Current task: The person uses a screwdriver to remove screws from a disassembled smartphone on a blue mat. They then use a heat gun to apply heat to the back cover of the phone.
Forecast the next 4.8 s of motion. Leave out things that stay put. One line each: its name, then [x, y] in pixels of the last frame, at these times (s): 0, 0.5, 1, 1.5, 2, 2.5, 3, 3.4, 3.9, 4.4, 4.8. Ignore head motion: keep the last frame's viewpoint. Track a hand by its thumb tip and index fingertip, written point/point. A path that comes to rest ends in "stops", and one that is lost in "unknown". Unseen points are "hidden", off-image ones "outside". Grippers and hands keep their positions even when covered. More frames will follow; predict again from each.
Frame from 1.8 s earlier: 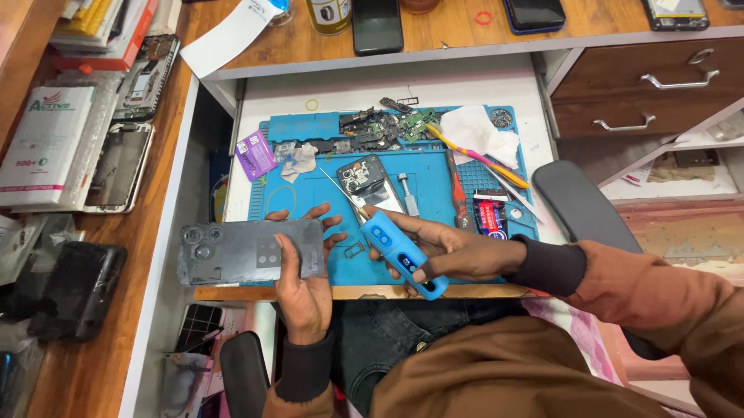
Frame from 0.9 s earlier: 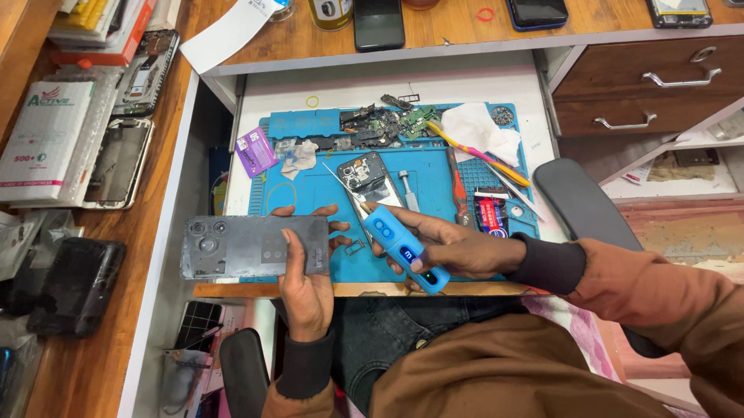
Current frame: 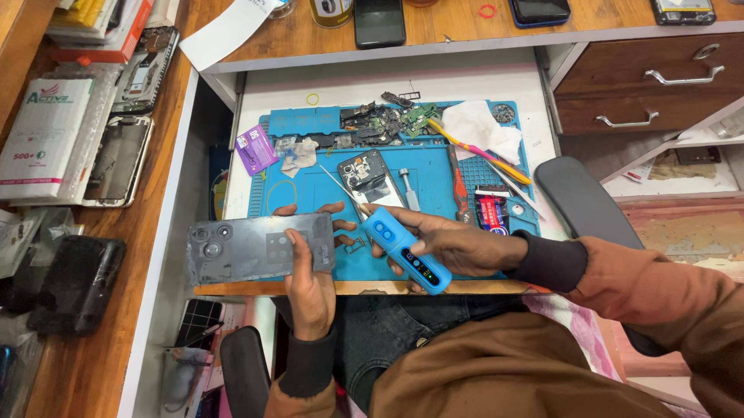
black phone back cover: [260, 248] [255, 259] [236, 278] [241, 280] [251, 292] [264, 301] [270, 300] [274, 300] [271, 300] [266, 295] [271, 285]
blue electric rotary tool: [406, 251] [418, 256] [416, 266] [411, 264] [416, 294] [413, 319] [412, 312] [411, 315] [414, 316] [415, 313] [417, 303]
left hand: [288, 233]/[307, 207] [275, 245]/[307, 207] [256, 250]/[277, 206] [259, 260]/[257, 220] [311, 244]/[295, 211] [302, 235]/[334, 195] [285, 250]/[335, 234] [302, 247]/[321, 214] [320, 252]/[314, 219] [338, 249]/[308, 216] [352, 248]/[330, 206]
right hand: [411, 251]/[368, 208] [398, 252]/[366, 241] [405, 276]/[375, 257] [395, 272]/[367, 248] [395, 295]/[367, 267] [390, 314]/[367, 294] [391, 310]/[366, 285] [392, 313]/[368, 285] [393, 315]/[368, 285] [395, 318]/[371, 287] [397, 303]/[373, 273]

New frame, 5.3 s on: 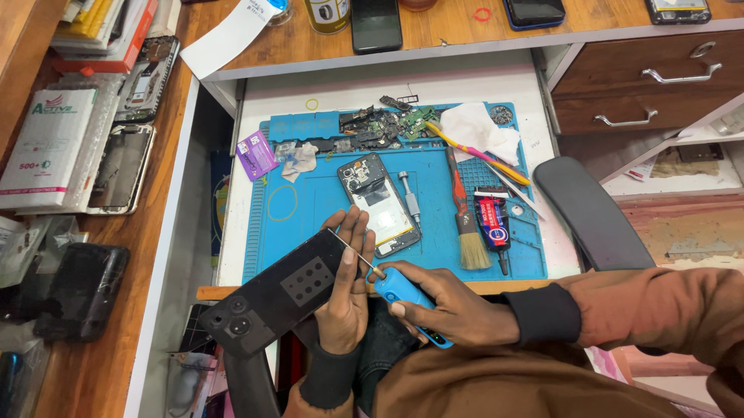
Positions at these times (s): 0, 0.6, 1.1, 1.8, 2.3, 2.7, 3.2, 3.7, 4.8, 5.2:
black phone back cover: [277, 293] [275, 294] [271, 295] [253, 272] [255, 253] [257, 253] [259, 253] [266, 252] [277, 249] [286, 248]
blue electric rotary tool: [413, 305] [413, 300] [412, 297] [416, 283] [413, 266] [413, 267] [413, 268] [413, 266] [410, 261] [411, 258]
left hand: [349, 251]/[340, 215] [345, 248]/[352, 217] [346, 249]/[352, 221] [326, 254]/[295, 202] [278, 247]/[304, 215] [279, 244]/[307, 218] [283, 246]/[309, 221] [291, 245]/[316, 224] [304, 243]/[327, 223] [316, 244]/[335, 217]
right hand: [393, 306]/[371, 270] [394, 303]/[370, 270] [393, 300]/[371, 262] [394, 290]/[374, 259] [399, 284]/[370, 247] [399, 284]/[368, 248] [400, 285]/[372, 249] [398, 282]/[374, 250] stops

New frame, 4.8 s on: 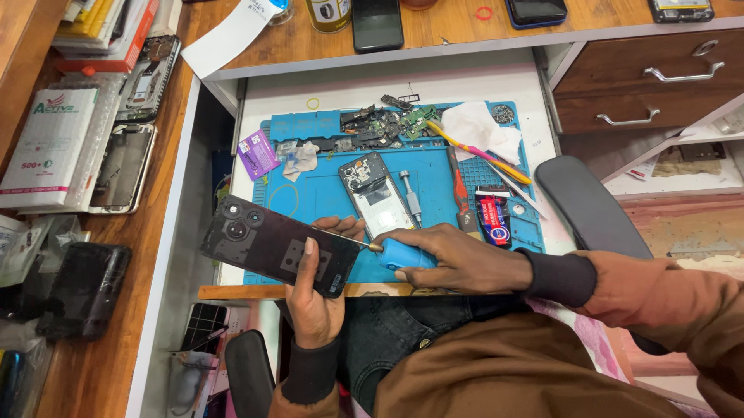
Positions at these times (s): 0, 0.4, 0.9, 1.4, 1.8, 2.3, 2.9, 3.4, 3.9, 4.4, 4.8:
black phone back cover: [280, 246] [289, 245] [282, 244] [300, 247] [295, 249] [302, 250] [314, 249] [326, 249] [338, 249] [351, 251] [364, 282]
blue electric rotary tool: [414, 259] [415, 256] [418, 256] [417, 255] [415, 258] [415, 257] [414, 254] [413, 250] [414, 246] [420, 237] [419, 247]
left hand: [308, 240]/[331, 221] [319, 241]/[338, 214] [295, 247]/[316, 206] [325, 244]/[315, 209] [322, 243]/[314, 215] [326, 242]/[319, 218] [338, 243]/[332, 216] [350, 244]/[339, 212] [364, 246]/[347, 208] [346, 253]/[346, 202] [337, 244]/[337, 205]
right hand: [400, 278]/[377, 247] [400, 275]/[380, 245] [407, 276]/[383, 240] [407, 274]/[382, 239] [407, 279]/[379, 243] [402, 278]/[378, 240] [401, 274]/[379, 236] [399, 268]/[379, 229] [399, 262]/[382, 221] [399, 263]/[385, 217] [399, 275]/[379, 233]

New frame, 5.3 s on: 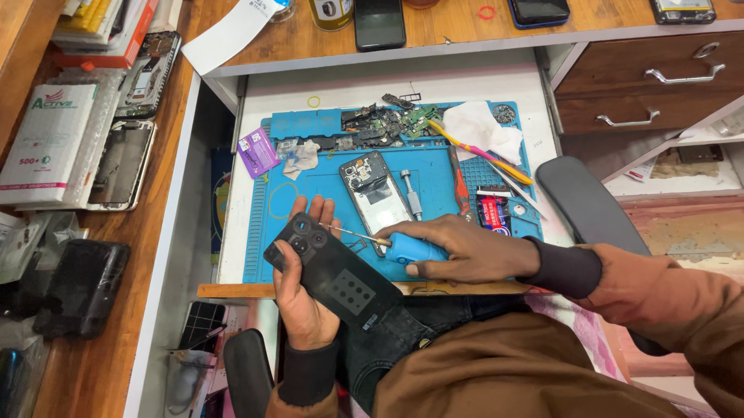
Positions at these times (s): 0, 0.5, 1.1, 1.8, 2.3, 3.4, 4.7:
black phone back cover: [334, 274] [339, 275] [348, 275] [351, 276] [351, 280] [386, 310] [257, 283]
blue electric rotary tool: [422, 253] [414, 257] [413, 258] [414, 261] [421, 245] [429, 230] [425, 292]
left hand: [278, 242]/[300, 201] [292, 243]/[314, 209] [306, 243]/[326, 212] [311, 242]/[326, 211] [316, 237]/[336, 214] [373, 249]/[371, 203] [291, 244]/[287, 218]
right hand: [410, 272]/[379, 234] [398, 274]/[375, 240] [401, 272]/[380, 238] [400, 275]/[379, 241] [409, 266]/[386, 231] [405, 259]/[393, 212] [399, 304]/[362, 263]

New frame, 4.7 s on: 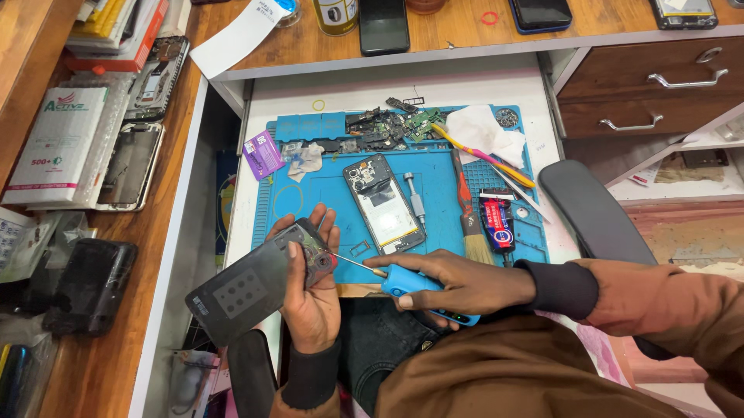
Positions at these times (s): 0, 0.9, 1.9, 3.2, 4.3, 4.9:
black phone back cover: [260, 282] [256, 286] [271, 281] [284, 277] [291, 274] [282, 275]
blue electric rotary tool: [427, 293] [427, 296] [425, 288] [423, 278] [423, 269] [427, 263]
left hand: [294, 244]/[290, 218] [290, 246]/[278, 219] [317, 243]/[297, 211] [331, 242]/[322, 209] [338, 243]/[330, 209] [325, 242]/[323, 207]
right hand: [401, 304]/[365, 264] [404, 305]/[371, 278] [402, 297]/[371, 267] [401, 286]/[374, 247] [407, 278]/[376, 237] [406, 270]/[381, 223]

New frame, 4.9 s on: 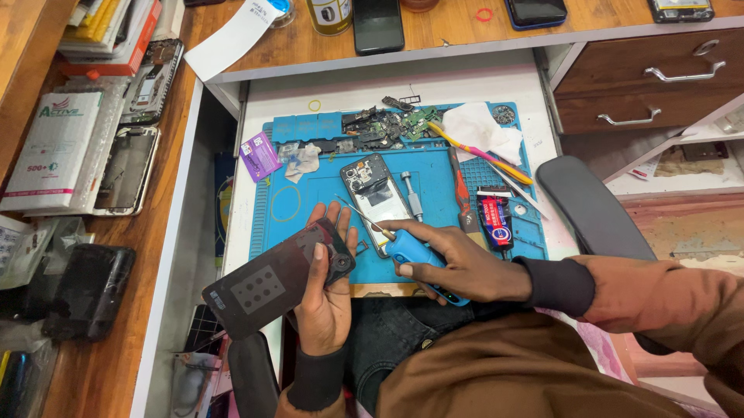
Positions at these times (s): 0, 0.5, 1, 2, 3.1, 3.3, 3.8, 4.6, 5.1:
black phone back cover: [279, 280] [279, 283] [282, 282] [291, 282] [277, 259] [278, 259] [280, 259] [293, 255] [299, 255]
left hand: [321, 245]/[319, 210] [331, 247]/[331, 213] [333, 247]/[328, 211] [337, 248]/[329, 210] [306, 248]/[308, 215] [305, 247]/[306, 217] [306, 246]/[312, 218] [316, 249]/[330, 227] [323, 248]/[337, 226]
right hand: [403, 272]/[378, 225] [403, 283]/[367, 240] [404, 282]/[370, 240] [401, 259]/[379, 221] [409, 286]/[371, 255] [411, 282]/[373, 248] stops

